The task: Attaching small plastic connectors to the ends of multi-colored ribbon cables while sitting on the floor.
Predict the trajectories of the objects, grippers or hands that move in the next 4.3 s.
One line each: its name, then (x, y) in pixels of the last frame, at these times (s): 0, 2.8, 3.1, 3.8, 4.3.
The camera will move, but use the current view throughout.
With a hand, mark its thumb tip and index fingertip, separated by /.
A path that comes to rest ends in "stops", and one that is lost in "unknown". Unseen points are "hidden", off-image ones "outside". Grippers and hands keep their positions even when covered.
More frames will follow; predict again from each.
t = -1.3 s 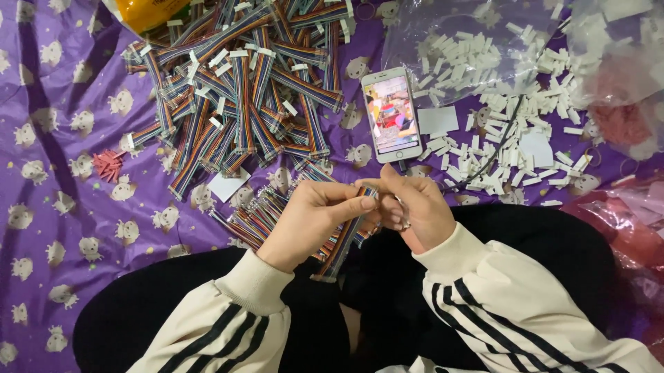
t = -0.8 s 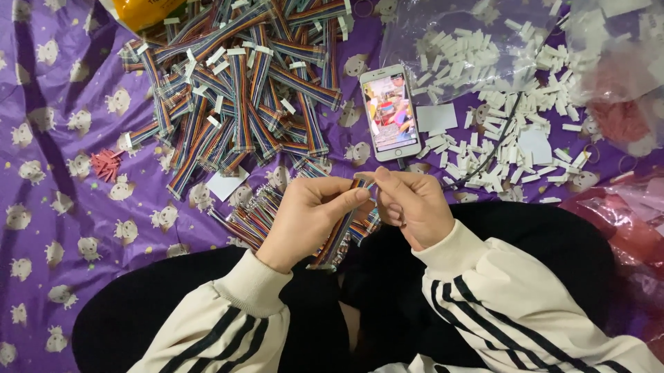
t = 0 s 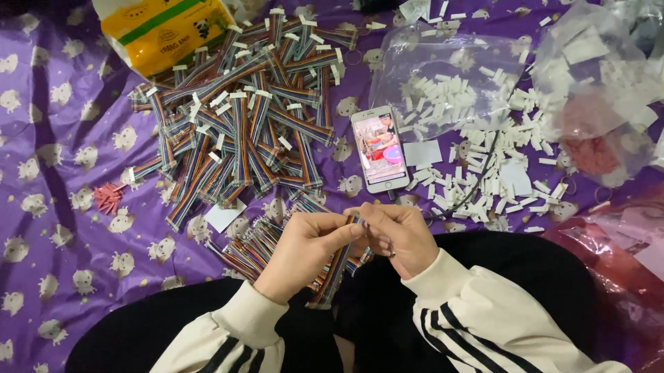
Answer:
rainbow ribbon cable: (336, 265) (363, 273) (357, 278) (344, 254) (333, 273)
left hand: (359, 227)/(366, 236) (352, 209)/(362, 225) (341, 208)/(352, 222) (361, 221)/(369, 212) (367, 232)/(372, 234)

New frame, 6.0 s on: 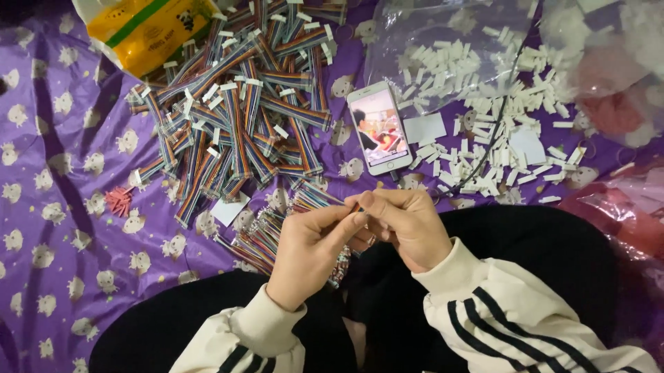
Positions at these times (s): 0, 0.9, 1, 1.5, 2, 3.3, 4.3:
rainbow ribbon cable: (345, 249) (324, 225) (323, 226) (332, 235) (325, 235) (319, 246) (318, 252)
handful of white plastic connectors: hidden (375, 211) (374, 215) hidden hidden hidden (389, 224)
left hand: (367, 216)/(374, 222) (345, 208)/(351, 221) (346, 214)/(350, 229) (352, 231)/(359, 241) (346, 226)/(354, 234) (348, 239)/(348, 254) (348, 244)/(347, 253)
right hand: (366, 193)/(358, 209) (372, 199)/(354, 183) (367, 200)/(350, 188) (358, 211)/(351, 214) (355, 220)/(344, 206) (368, 227)/(354, 212) (357, 234)/(353, 221)

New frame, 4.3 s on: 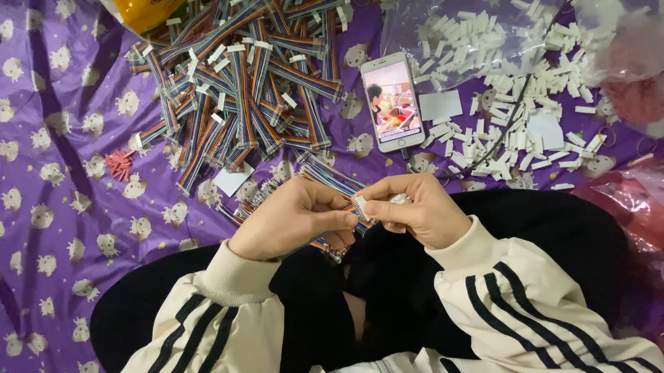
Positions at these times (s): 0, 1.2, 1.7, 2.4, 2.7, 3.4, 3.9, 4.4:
rainbow ribbon cable: (324, 226) (325, 221) (330, 206) (336, 204) (286, 126) (304, 92) stops
rainbow ribbon cable: hidden hidden hidden hidden hidden (348, 179) (334, 159) (330, 115)
handful of white plastic connectors: (399, 200) (395, 210) (396, 201) (393, 206) (416, 182) hidden hidden (394, 205)
small white plastic connector: (362, 206) (361, 212) (362, 200) (362, 197) (310, 101) (288, 42) stops
left hand: (356, 219)/(355, 229) (346, 221)/(349, 236) (345, 211)/(347, 212) (349, 211)/(348, 215) (308, 136)/(292, 142) (323, 176)/(314, 158) (350, 194)/(350, 196) (355, 159)/(348, 173)
right hand: (366, 209)/(361, 196) (360, 216)/(359, 209) (363, 202)/(360, 195) (360, 200)/(358, 194) (382, 167)/(381, 176) (384, 204)/(392, 203) (372, 173)/(391, 189) (373, 182)/(373, 195)

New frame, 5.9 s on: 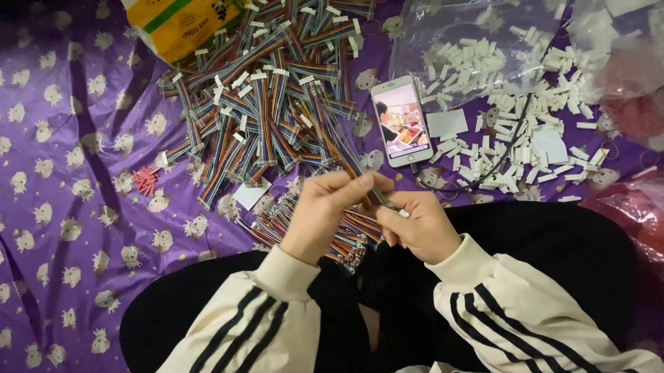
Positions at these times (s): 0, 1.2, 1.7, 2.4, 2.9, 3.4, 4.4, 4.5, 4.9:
rainbow ribbon cable: (341, 148) (350, 245) (355, 250) (352, 244) (355, 246) (354, 244) (359, 246) stops
handful of white plastic connectors: (403, 213) hidden hidden (415, 196) (414, 195) (413, 195) (408, 216) stops
left hand: (372, 176)/(383, 177) (377, 202)/(385, 197) (384, 205)/(385, 220) (374, 201)/(379, 207) (376, 196)/(379, 214) (380, 201)/(382, 216) (392, 207)/(393, 221) stops
right hand: (378, 213)/(389, 239) (378, 192)/(369, 193) (380, 185)/(376, 186) (381, 190)/(380, 188) (383, 189)/(382, 185) (382, 191)/(380, 185) (382, 178)/(387, 201) (383, 177)/(390, 203) (382, 176)/(385, 198)

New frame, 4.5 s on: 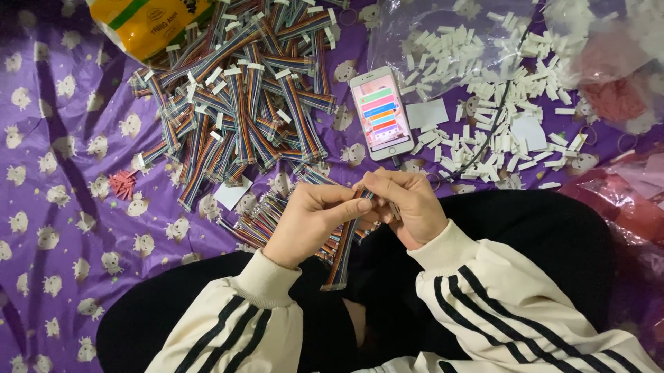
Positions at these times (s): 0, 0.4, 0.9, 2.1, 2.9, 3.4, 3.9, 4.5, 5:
rainbow ribbon cable: (344, 242) (347, 243) (345, 255) (342, 242) (341, 221) (339, 217) (337, 219) (322, 201) (321, 213)
handful of white plastic connectors: (394, 210) (395, 209) hidden hidden hidden hidden hidden (377, 200) (367, 214)
left hand: (376, 202)/(379, 214) (375, 197)/(381, 214) (377, 202)/(368, 230) (358, 207)/(364, 217) (349, 198)/(352, 188) (352, 196)/(360, 192) (350, 190)/(358, 196) (344, 194)/(350, 196) (345, 202)/(351, 208)
right hand: (367, 172)/(375, 198) (367, 171)/(370, 193) (360, 179)/(359, 197) (377, 171)/(360, 180) (368, 163)/(357, 169) (370, 162)/(359, 166) (363, 164)/(360, 167) (370, 183)/(362, 164) (356, 182)/(344, 175)

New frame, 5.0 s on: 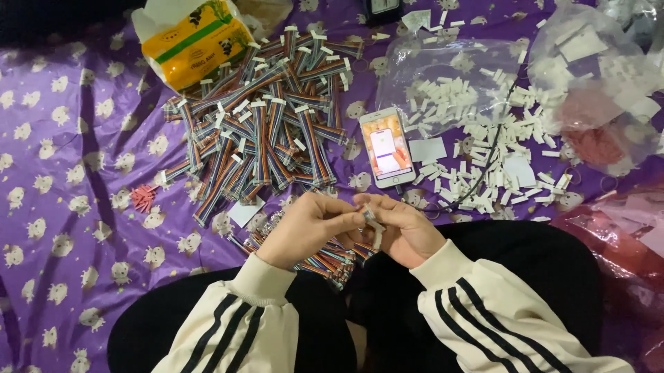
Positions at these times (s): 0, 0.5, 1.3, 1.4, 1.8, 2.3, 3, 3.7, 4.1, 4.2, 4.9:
rainbow ribbon cable: (337, 230) (342, 244) (350, 251) (348, 250) (342, 251) (339, 256) (333, 255) (329, 256) (327, 259) stops
handful of white plastic connectors: (378, 235) (377, 226) (376, 211) (377, 216) hidden hidden hidden (401, 224) (397, 227) stops
small white plastic connector: hidden hidden (374, 200) (373, 204) (362, 225) (375, 227) (380, 232) (374, 233) (372, 237) stops
left hand: (361, 218)/(365, 225) (367, 233)/(370, 240) (380, 251)/(386, 253) (372, 244)/(378, 246) (369, 245)/(371, 249) (367, 248)/(367, 257) (364, 241)/(366, 251) (361, 243)/(358, 256) (360, 247)/(356, 260) (359, 248)/(357, 259) (360, 252)/(361, 256)
right hand: (369, 205)/(358, 199) (366, 220)/(360, 217) (378, 194)/(373, 200) (380, 199)/(374, 204) (368, 226)/(360, 223) (382, 232)/(374, 223) (388, 231)/(375, 220) (381, 233)/(371, 223) (379, 238)/(369, 228) (377, 239)/(367, 230) (372, 237)/(369, 230)

